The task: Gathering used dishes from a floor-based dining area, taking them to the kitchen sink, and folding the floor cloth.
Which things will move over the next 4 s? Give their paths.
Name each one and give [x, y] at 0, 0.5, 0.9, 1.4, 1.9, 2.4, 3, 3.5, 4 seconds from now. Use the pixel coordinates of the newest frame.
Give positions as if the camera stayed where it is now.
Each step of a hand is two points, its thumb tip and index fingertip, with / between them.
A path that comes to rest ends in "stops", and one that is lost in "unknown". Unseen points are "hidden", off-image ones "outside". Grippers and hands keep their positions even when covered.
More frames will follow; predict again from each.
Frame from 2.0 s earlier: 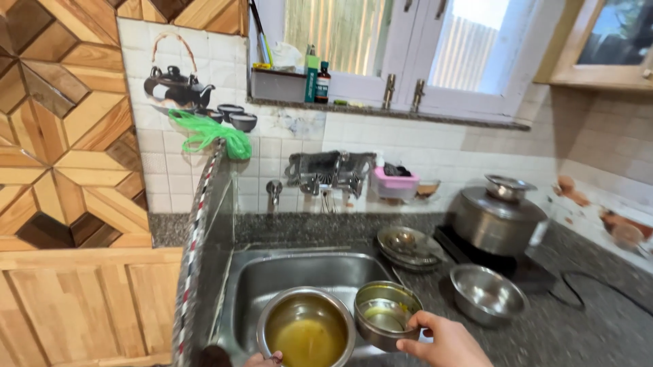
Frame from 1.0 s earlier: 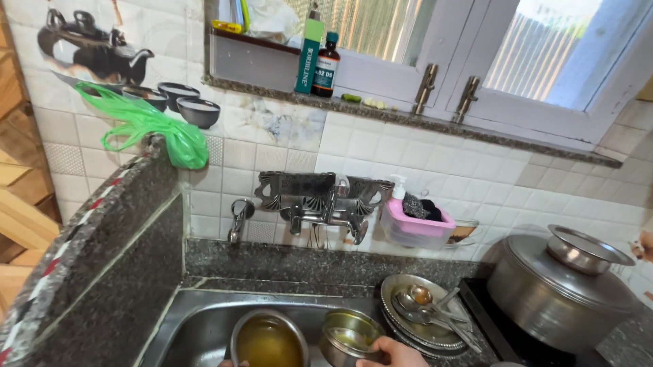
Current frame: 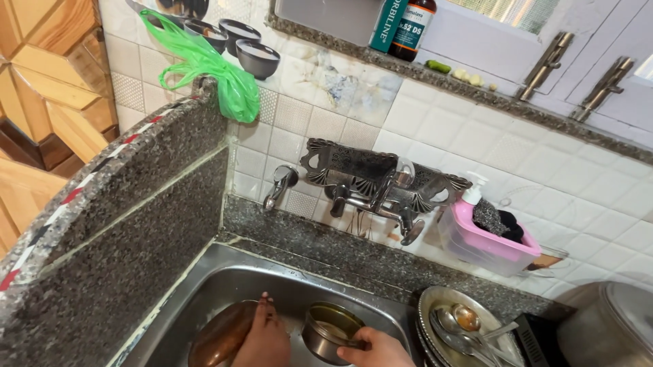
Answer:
round steel pot with rim: [223, 334] [266, 341] [292, 338] [324, 334] [322, 335] [350, 353] outside outside outside
small straight-sided steel container: [333, 332] [331, 327] [327, 329] [327, 337] [327, 336] [349, 353] outside outside outside
left hand: [279, 339]/[271, 319] [248, 339]/[240, 333] [272, 345]/[272, 346] [293, 343]/[298, 346] [295, 337]/[297, 347] [310, 340]/[315, 358] outside outside outside
right hand: [341, 352]/[354, 347] [340, 352]/[352, 343] [332, 362]/[347, 346] outside/[347, 353] outside/[351, 355] [409, 353]/outside outside outside outside

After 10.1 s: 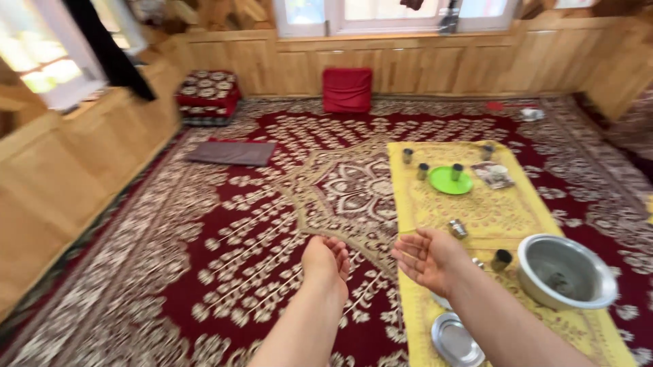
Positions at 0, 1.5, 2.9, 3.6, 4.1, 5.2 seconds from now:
stained steel plate: [442, 300] [442, 300] [442, 300] [500, 295] [501, 298] hidden
shiny steel plate: [457, 341] [457, 341] [457, 341] [495, 356] outside outside
left hand: [326, 238]/[334, 240] [430, 105]/[434, 110] [499, 267]/[495, 269] [484, 284]/[475, 268] [487, 283]/[486, 285] outside
right hand: [421, 229]/[405, 237] [545, 97]/[531, 98] [524, 329]/[517, 325] [486, 356]/[475, 355] [473, 362]/[470, 362] outside

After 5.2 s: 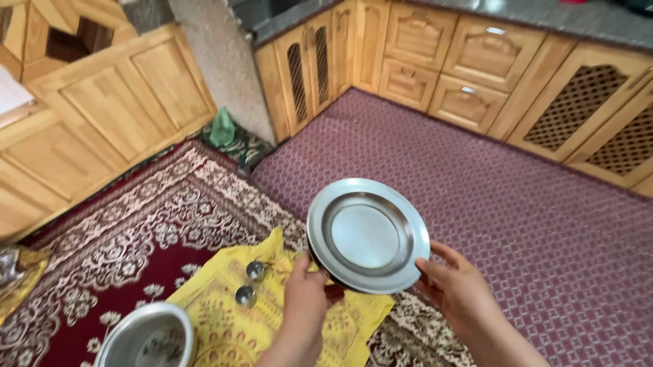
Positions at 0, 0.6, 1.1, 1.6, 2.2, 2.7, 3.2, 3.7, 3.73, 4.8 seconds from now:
round steel pot with rim: hidden outside outside outside outside outside outside [321, 4] [321, 2] outside
wide steel bowl: hidden outside outside outside outside outside outside [321, 2] [321, 0] outside
shiny steel plate: [367, 236] [412, 55] outside outside outside outside [283, 3] [288, 42] [288, 42] [307, 24]
left hand: [325, 269]/[321, 250] [369, 78]/[378, 71] outside outside outside outside outside/[281, 4] [286, 37]/[283, 41] [286, 38]/[283, 41] [291, 18]/[290, 20]
right hand: [422, 257]/[423, 245] [459, 77]/[449, 77] [468, 5]/[463, 8] outside outside outside outside outside outside outside

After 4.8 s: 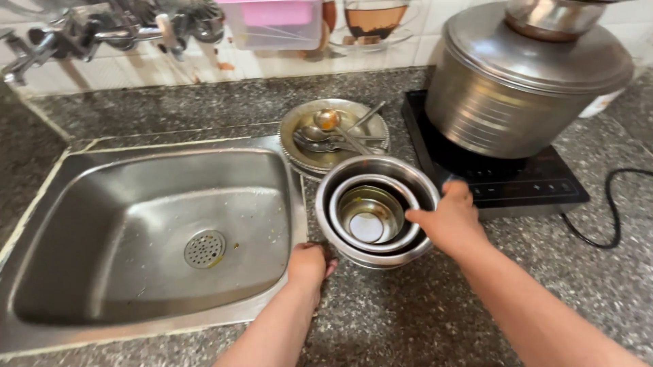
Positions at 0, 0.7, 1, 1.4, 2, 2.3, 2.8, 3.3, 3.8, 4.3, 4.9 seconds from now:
wide steel bowl: [377, 209] [432, 305] hidden hidden hidden hidden hidden hidden hidden hidden hidden
left hand: [321, 250]/[323, 245] outside outside unknown
right hand: [412, 212]/[446, 191] [145, 353]/[174, 296] outside unknown

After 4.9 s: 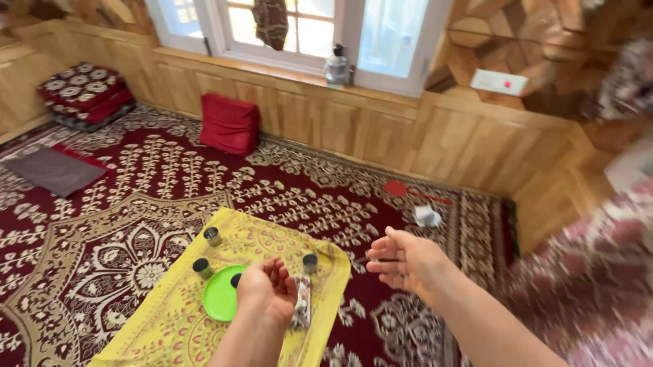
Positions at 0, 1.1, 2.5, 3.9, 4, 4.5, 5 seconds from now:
square printed tray: [301, 304] [301, 304] [280, 311] [174, 251] [160, 256] outside hidden
patterned ceramic cup: [304, 329] [304, 329] [284, 310] [170, 236] [152, 239] outside hidden
left hand: [268, 265]/[275, 262] [233, 304]/[235, 301] [274, 338]/[272, 342] [172, 316]/[154, 329] [153, 332]/[133, 345] outside unknown
right hand: [393, 232]/[378, 250] [274, 222]/[274, 232] [297, 315]/[298, 320] [203, 234]/[209, 246] [186, 234]/[191, 247] outside unknown

